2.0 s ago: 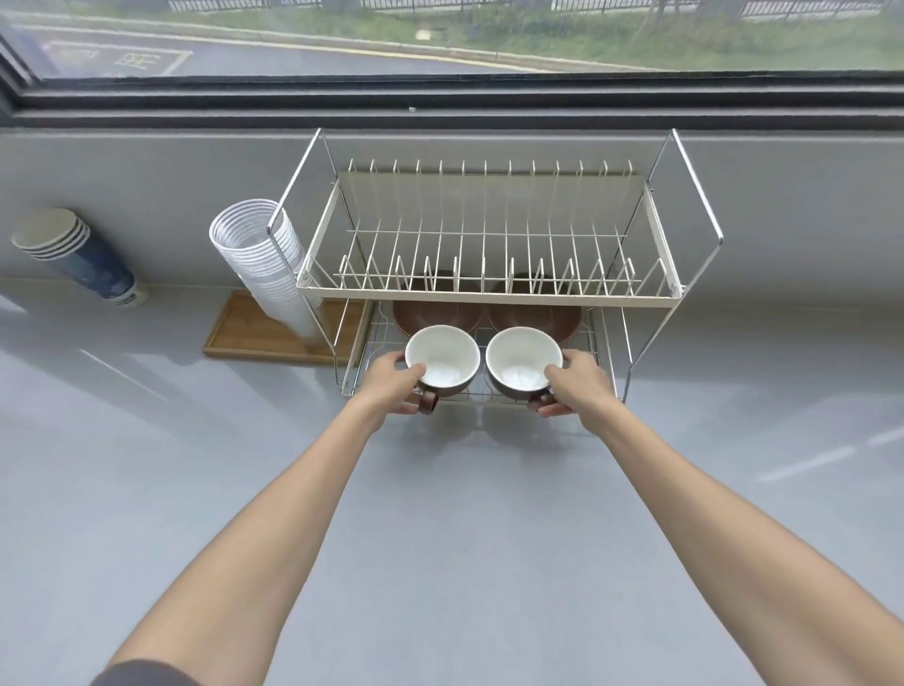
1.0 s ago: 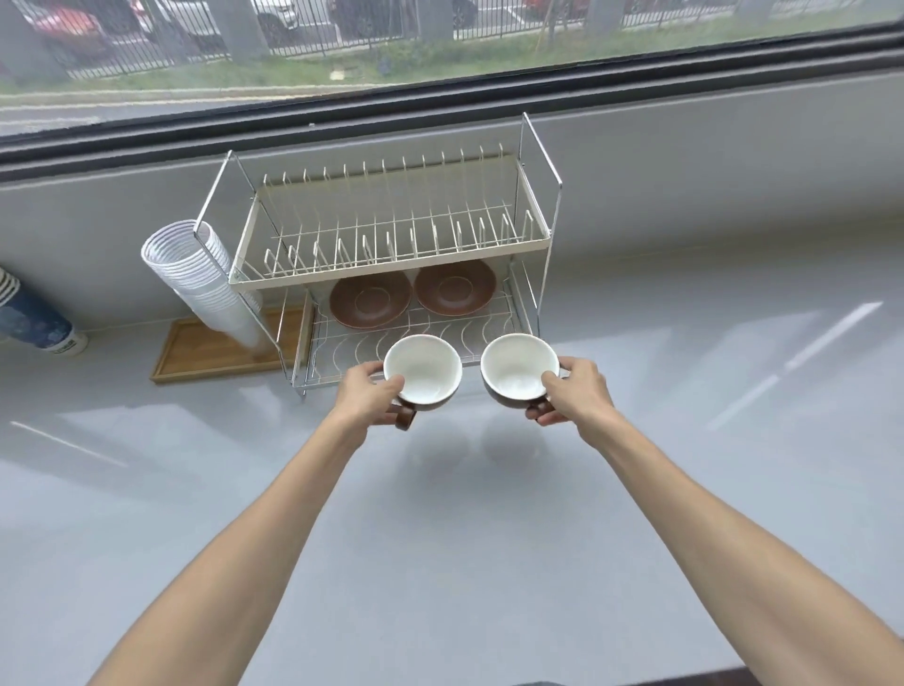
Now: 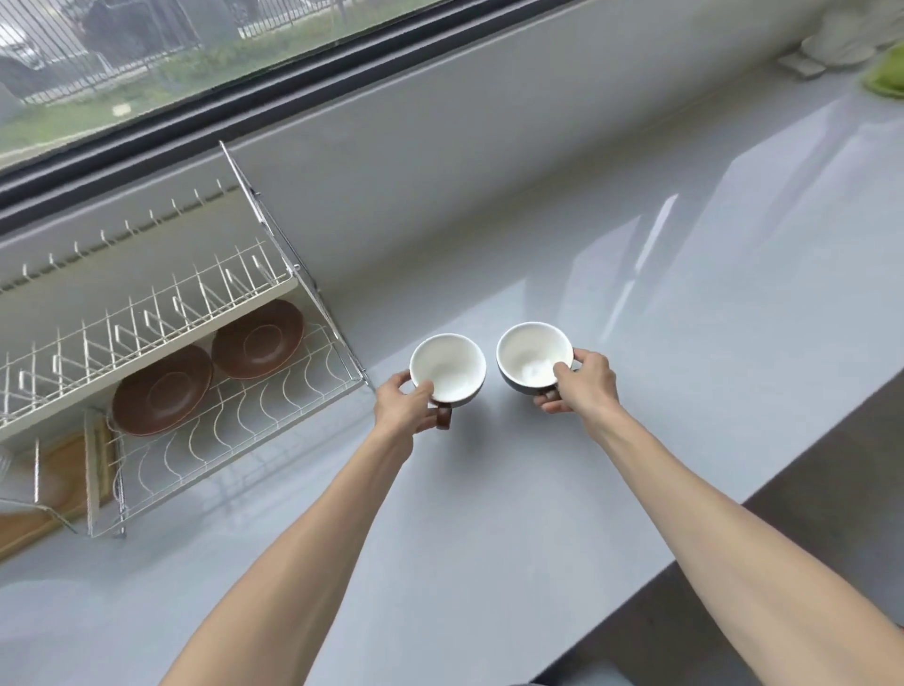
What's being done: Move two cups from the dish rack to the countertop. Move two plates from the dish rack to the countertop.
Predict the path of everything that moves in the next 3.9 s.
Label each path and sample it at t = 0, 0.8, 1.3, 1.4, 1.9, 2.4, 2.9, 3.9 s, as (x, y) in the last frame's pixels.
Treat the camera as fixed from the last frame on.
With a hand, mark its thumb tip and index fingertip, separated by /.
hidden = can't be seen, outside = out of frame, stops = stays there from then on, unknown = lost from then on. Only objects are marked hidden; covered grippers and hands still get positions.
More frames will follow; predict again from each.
brown cup with white interior: (448, 371) (446, 331) stops
brown cup with white interior: (534, 356) (514, 318) stops
left hand: (423, 394)/(413, 373) (429, 355)/(418, 340) (424, 355)/(412, 344) (423, 356)/(411, 345) (396, 356)/(395, 356) (289, 408)/(289, 403) (211, 398)/(211, 397) (242, 376)/(238, 375)
right hand: (567, 375)/(554, 359) (541, 337)/(533, 318) (537, 333)/(526, 319) (537, 333)/(527, 318) (526, 329)/(529, 341) (404, 357)/(414, 358) (284, 356)/(295, 346) (273, 331)/(301, 318)

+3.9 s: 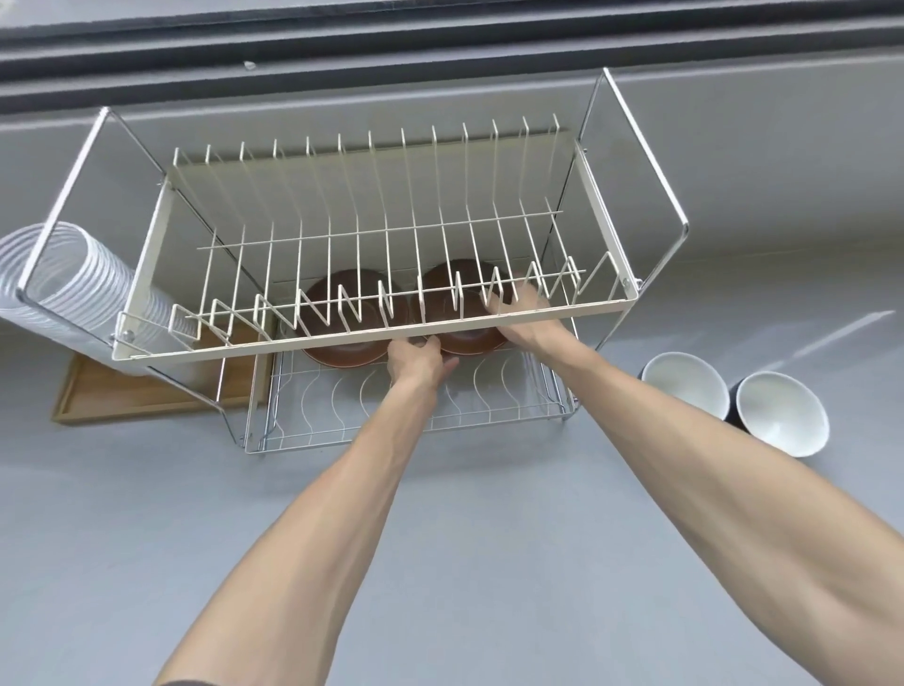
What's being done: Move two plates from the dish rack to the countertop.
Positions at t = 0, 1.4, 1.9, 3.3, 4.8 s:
brown saucer: (465, 307) (539, 501) (679, 585) (782, 567) (782, 567)
left hand: (435, 342)/(424, 335) (477, 533)/(488, 490) (629, 604)/(646, 582) (729, 582)/(704, 537) (300, 328)/(300, 322)
right hand: (494, 311)/(516, 303) (615, 498)/(610, 497) (755, 598)/(743, 596) (875, 598)/(877, 590) (388, 324)/(405, 322)

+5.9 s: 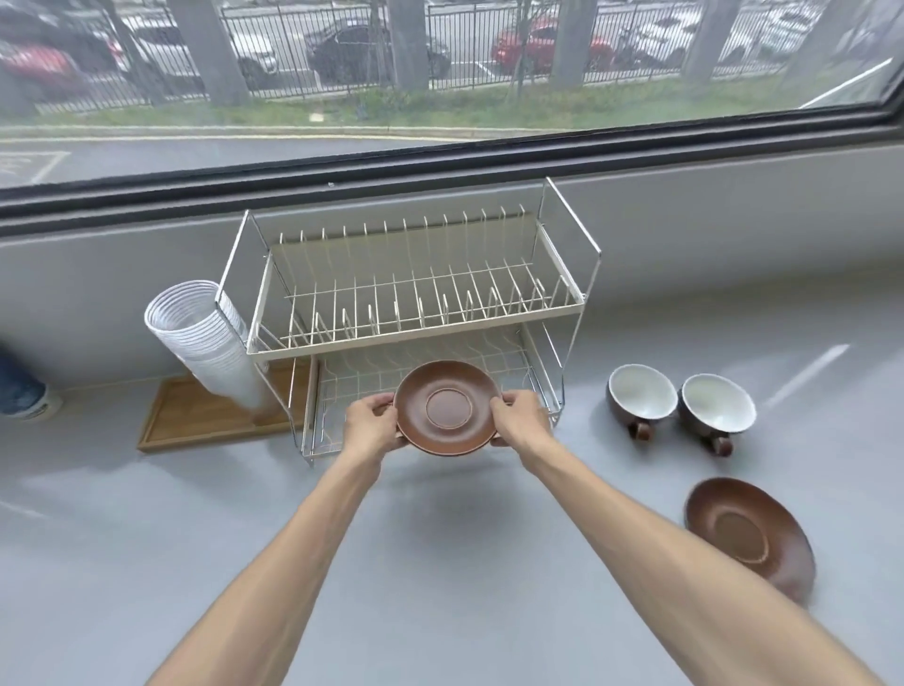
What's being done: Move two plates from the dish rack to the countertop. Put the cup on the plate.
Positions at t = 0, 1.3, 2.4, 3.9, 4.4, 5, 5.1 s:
brown cup with white interior: (716, 407) (716, 407) (716, 407) (754, 442) (777, 526) (771, 530) (770, 529)
brown saucer: (448, 407) (615, 536) (601, 524) stops
left hand: (399, 410)/(401, 403) (572, 530)/(582, 534) (655, 439)/(655, 431) (725, 447)/(711, 432) (740, 532)/(733, 519) (736, 538)/(723, 518) (734, 536)/(719, 515)
right hand: (499, 406)/(486, 418) (672, 541)/(658, 553) (759, 457)/(740, 456) (804, 470)/(785, 473) (835, 564)/(808, 563) (828, 570)/(797, 551) (829, 569)/(796, 548)

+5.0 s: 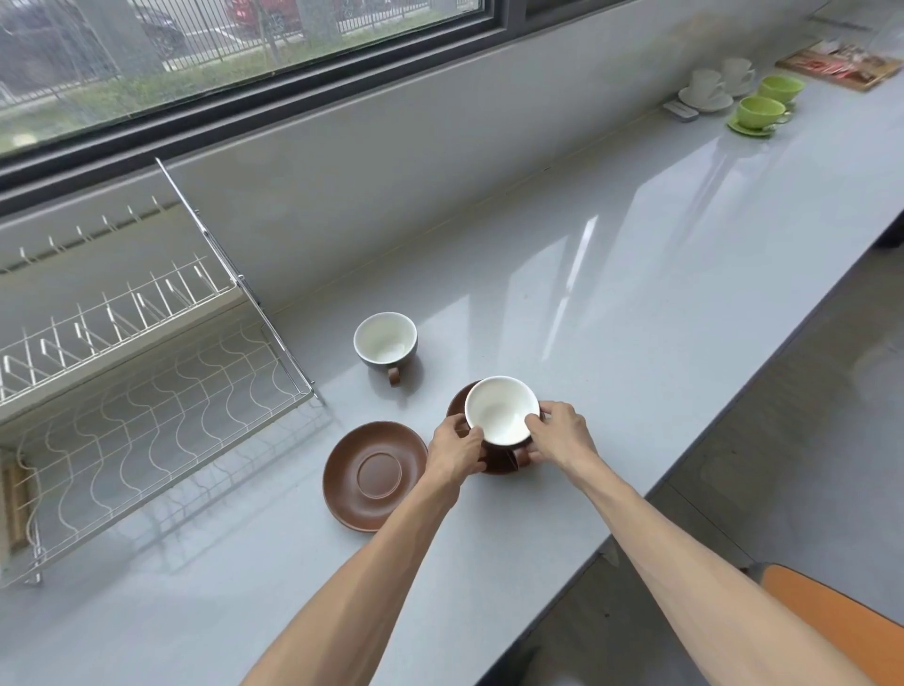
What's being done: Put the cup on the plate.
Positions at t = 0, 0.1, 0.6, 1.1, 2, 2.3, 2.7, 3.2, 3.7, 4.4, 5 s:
brown cup with white interior: (386, 342) (386, 342) (386, 342) (386, 342) (384, 341) (378, 347) (370, 382) (366, 455) (365, 473) (367, 467) (368, 466)
left hand: (475, 433)/(472, 418) (474, 432)/(469, 417) (465, 423)/(462, 411) (376, 381)/(381, 372) (360, 357)/(361, 342) (351, 363)/(351, 349) (343, 394)/(341, 380) (339, 467)/(336, 453) (337, 489)/(333, 473) (332, 481)/(332, 465) (330, 469)/(321, 465)
right hand: (538, 424)/(523, 419) (539, 423)/(522, 417) (529, 402)/(529, 415) (452, 345)/(458, 337) (419, 341)/(411, 349) (412, 348)/(404, 356) (406, 384)/(401, 390) (403, 453)/(396, 459) (403, 471)/(398, 480) (407, 460)/(403, 471) (400, 450)/(414, 439)

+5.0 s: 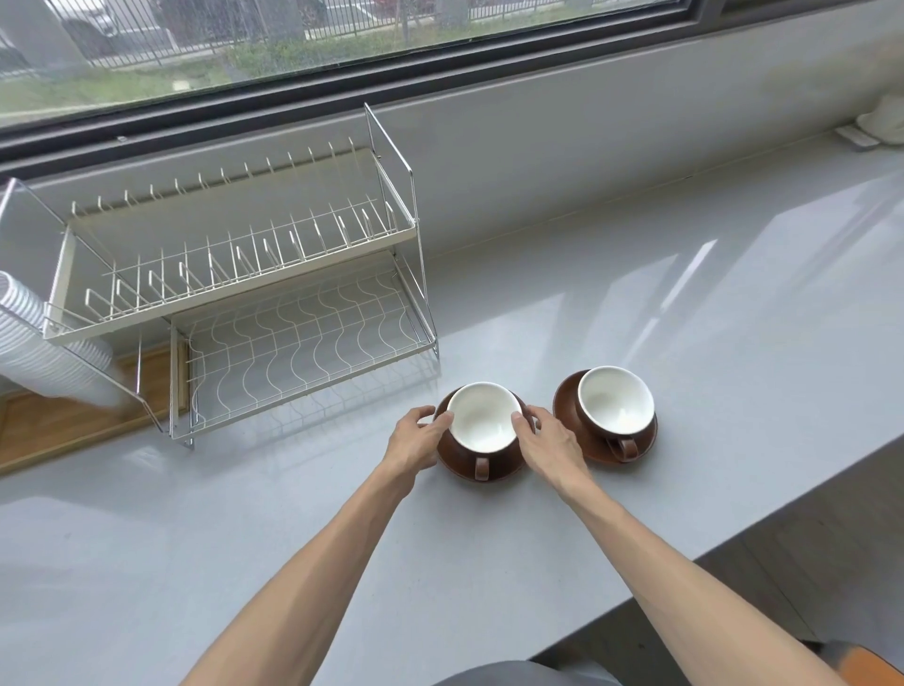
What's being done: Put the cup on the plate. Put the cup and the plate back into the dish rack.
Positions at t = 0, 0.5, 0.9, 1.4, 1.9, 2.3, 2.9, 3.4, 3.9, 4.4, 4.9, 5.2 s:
brown cup with white interior: (483, 420) (480, 423) (447, 414) (378, 361) (338, 312) (341, 295) stops
brown saucer: (482, 436) (479, 439) (449, 432) (385, 384) (347, 335) (348, 316) stops
left hand: (449, 413)/(436, 410) (450, 422)/(446, 412) (415, 420)/(412, 407) (344, 371)/(340, 359) (308, 321)/(306, 314) (314, 303)/(309, 306) (322, 305)/(319, 311) (337, 327)/(338, 326) (425, 375)/(418, 358) (547, 389)/(537, 366) (587, 387)/(554, 380) (588, 391)/(558, 377)
right hand: (517, 413)/(524, 409) (514, 420)/(510, 411) (483, 408)/(478, 396) (416, 351)/(402, 350) (368, 297)/(359, 305) (371, 281)/(371, 297) (374, 282)/(378, 301) (381, 316)/(388, 308) (485, 353)/(489, 346) (610, 376)/(617, 360) (632, 386)/(640, 377) (640, 390)/(631, 387)

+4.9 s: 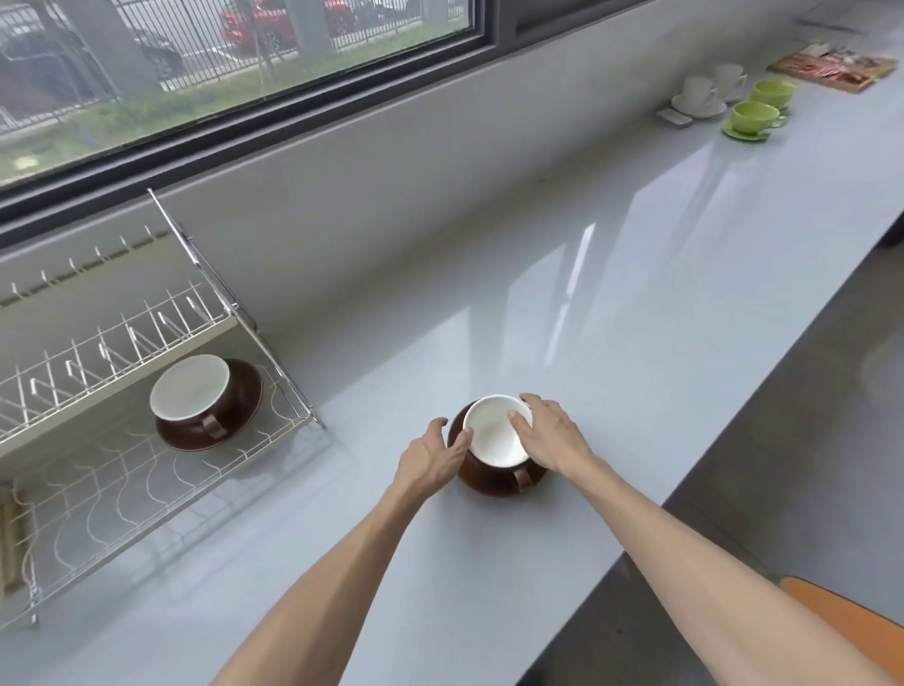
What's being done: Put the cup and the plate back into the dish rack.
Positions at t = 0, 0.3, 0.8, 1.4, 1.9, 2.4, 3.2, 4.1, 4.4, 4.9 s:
brown cup with white interior: (499, 434) (499, 433) (467, 438) (322, 472) (165, 512) (68, 505) (49, 488) outside stops
brown saucer: (497, 451) (498, 450) (470, 455) (338, 488) (195, 523) (103, 518) (82, 502) (42, 509) stops
left hand: (469, 426)/(443, 421) (471, 429)/(447, 417) (432, 437)/(429, 432) (278, 476)/(284, 468) (100, 517)/(118, 517) outside/(23, 508) outside/(10, 507) (34, 462)/(51, 463) (94, 432)/(107, 429) (139, 412)/(150, 432)
right hand: (513, 411)/(524, 396) (524, 411)/(520, 407) (491, 412)/(487, 413) (347, 436)/(348, 432) (192, 467)/(205, 470) (95, 464)/(121, 469) (74, 450)/(103, 450) (102, 433)/(117, 431) (168, 402)/(182, 390) (206, 375)/(233, 374)

